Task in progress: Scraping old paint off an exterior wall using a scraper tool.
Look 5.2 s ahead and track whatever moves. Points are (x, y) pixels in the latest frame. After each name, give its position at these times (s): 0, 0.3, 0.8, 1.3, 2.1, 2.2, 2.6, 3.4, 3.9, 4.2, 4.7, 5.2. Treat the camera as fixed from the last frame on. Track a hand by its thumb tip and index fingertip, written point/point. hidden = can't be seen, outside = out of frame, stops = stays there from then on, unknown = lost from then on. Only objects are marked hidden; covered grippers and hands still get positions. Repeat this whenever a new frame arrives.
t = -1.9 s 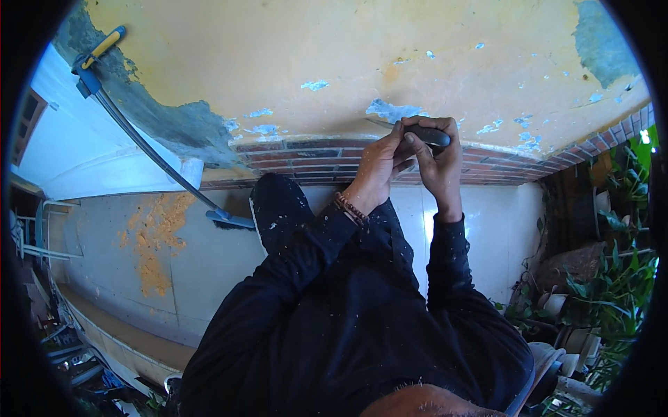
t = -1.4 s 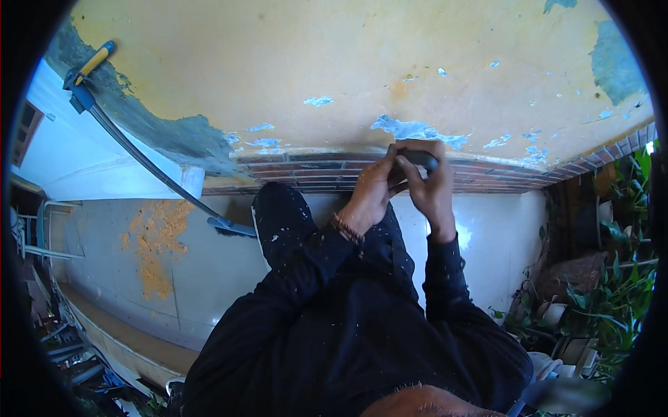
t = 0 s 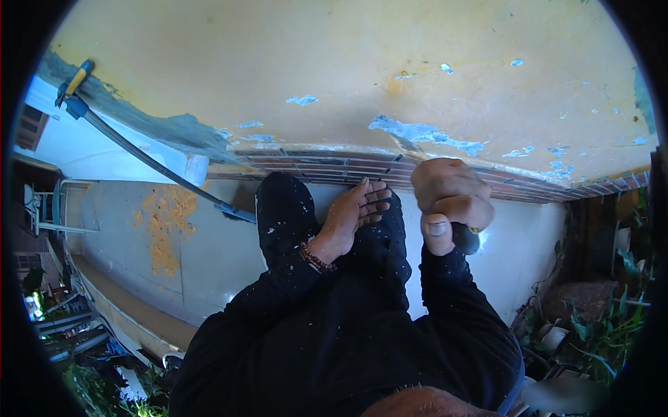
metal paint scraper with dark handle: (433, 182) (430, 171) (437, 179) (434, 173) (435, 172) (424, 152) (411, 187) (400, 166) (379, 176) (381, 168) (387, 160) (401, 147)
left hand: (366, 178)/(384, 186) (367, 162)/(388, 157) (364, 166)/(382, 159) (358, 168)/(375, 161) (376, 161)/(397, 159) (373, 162)/(396, 158) (390, 165)/(423, 172) (405, 163)/(413, 168) (378, 170)/(393, 169) (380, 163)/(395, 168) (386, 149)/(403, 164) (401, 138)/(423, 149)
right hand: (424, 217)/(429, 205) (411, 194)/(422, 191) (439, 223)/(436, 211) (429, 198)/(430, 198) (429, 217)/(434, 216) (404, 149)/(412, 159) (372, 220)/(388, 215) (386, 192)/(381, 180) (372, 202)/(386, 183) (369, 194)/(381, 176) (374, 189)/(375, 174) (397, 170)/(394, 157)

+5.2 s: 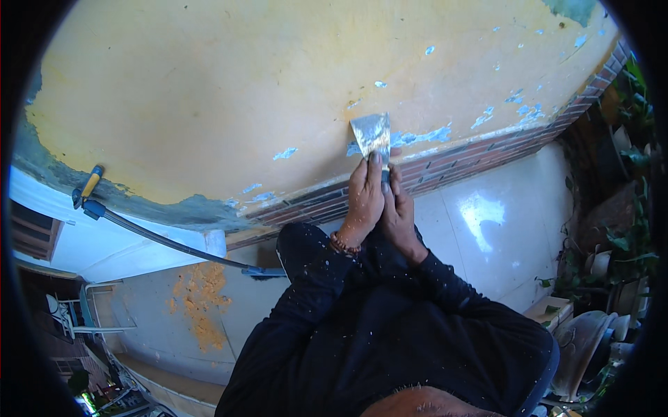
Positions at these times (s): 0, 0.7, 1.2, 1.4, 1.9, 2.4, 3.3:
metal paint scraper with dark handle: (380, 158) (384, 142) (379, 147) (387, 125) (391, 119) (386, 134) (425, 116)
left hand: (375, 151)/(398, 152) (382, 135)/(405, 146) (377, 139)/(397, 152) (391, 123)/(401, 133) (393, 110)/(407, 126) (392, 131)/(394, 138) (411, 128)/(419, 127)
right hand: (385, 179)/(379, 169) (390, 172)/(386, 178) (386, 178)/(378, 186) (384, 163)/(377, 169) (390, 156)/(381, 156) (386, 166)/(376, 163) (443, 133)/(438, 120)

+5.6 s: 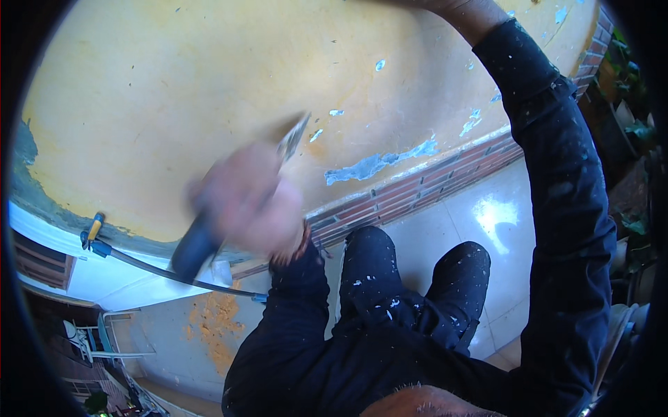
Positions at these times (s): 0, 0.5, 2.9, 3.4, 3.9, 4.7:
metal paint scraper with dark handle: (256, 182) (292, 156) (255, 237) (255, 215) (256, 216) (265, 227)
left hand: (203, 204)/(232, 217) (282, 162)/(289, 176) (258, 232)/(259, 239) (250, 207)/(256, 221) (259, 208)/(264, 223) (269, 223)/(270, 224)
right hand: outside outside outside (247, 22)/(188, 2) (264, 25)/outside (262, 113)/(211, 110)

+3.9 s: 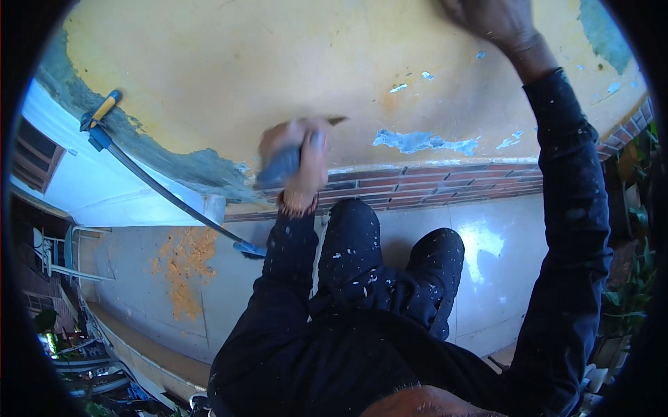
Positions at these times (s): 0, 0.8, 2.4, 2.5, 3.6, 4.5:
metal paint scraper with dark handle: (303, 146) (308, 162) (325, 176) (323, 172) (333, 170) (325, 156)
left hand: (311, 138)/(307, 157) (317, 157)/(313, 161) (344, 168)/(331, 178) (343, 185)/(329, 190) (366, 171)/(346, 183) (336, 143)/(326, 158)
right hand: outside (361, 44)/(319, 15) (366, 49)/(326, 16) (365, 58)/(324, 23) (366, 57)/(329, 19) (356, 55)/(319, 22)

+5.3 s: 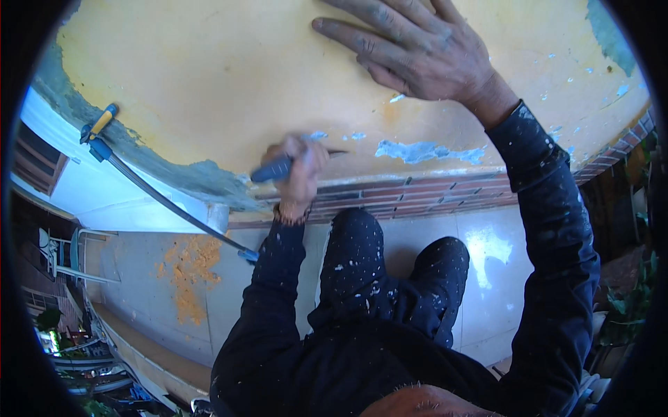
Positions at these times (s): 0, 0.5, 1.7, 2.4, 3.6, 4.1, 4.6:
metal paint scraper with dark handle: (297, 162) (288, 160) (320, 172) (286, 165) (259, 179) (254, 178) (335, 205)
left hand: (299, 151)/(294, 162) (297, 146)/(291, 159) (345, 165)/(331, 173) (310, 156)/(307, 166) (278, 166)/(273, 179) (246, 166)/(249, 171) (364, 207)/(356, 194)
right hand: (361, 61)/(320, 28) (361, 64)/(316, 29) (364, 64)/(324, 27) (364, 53)/(323, 17) (364, 53)/(327, 19) (356, 58)/(321, 25) (368, 73)/(327, 39)

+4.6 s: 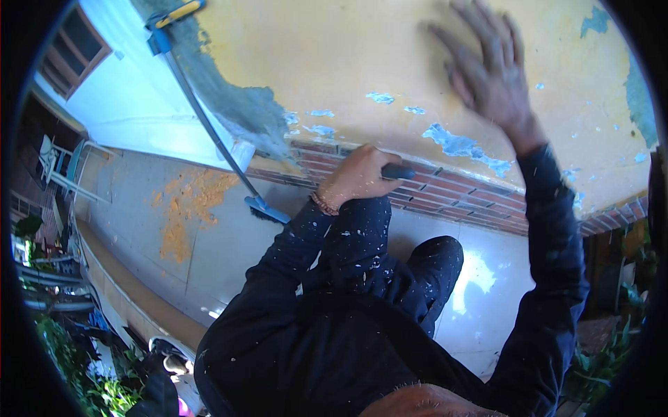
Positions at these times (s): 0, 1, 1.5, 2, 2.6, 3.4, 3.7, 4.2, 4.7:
metal paint scraper with dark handle: (374, 169) (236, 134) (256, 129) (264, 135) (306, 140) (295, 151) (289, 161) (358, 215) (361, 174)
left hand: (400, 178)/(395, 166) (223, 111)/(234, 126) (253, 105)/(262, 121) (255, 119)/(264, 132) (317, 125)/(311, 135) (309, 129)/(309, 140) (294, 144)/(298, 153) (374, 215)/(377, 202) (350, 187)/(333, 172)
right hand: (452, 63)/(436, 24) (388, 261)/(392, 242) (416, 277)/(417, 272) (424, 274)/(421, 272) (421, 271)/(418, 269) (421, 275)/(418, 274) (419, 273)/(417, 271) (390, 222)/(393, 206) (384, 198)/(394, 189)

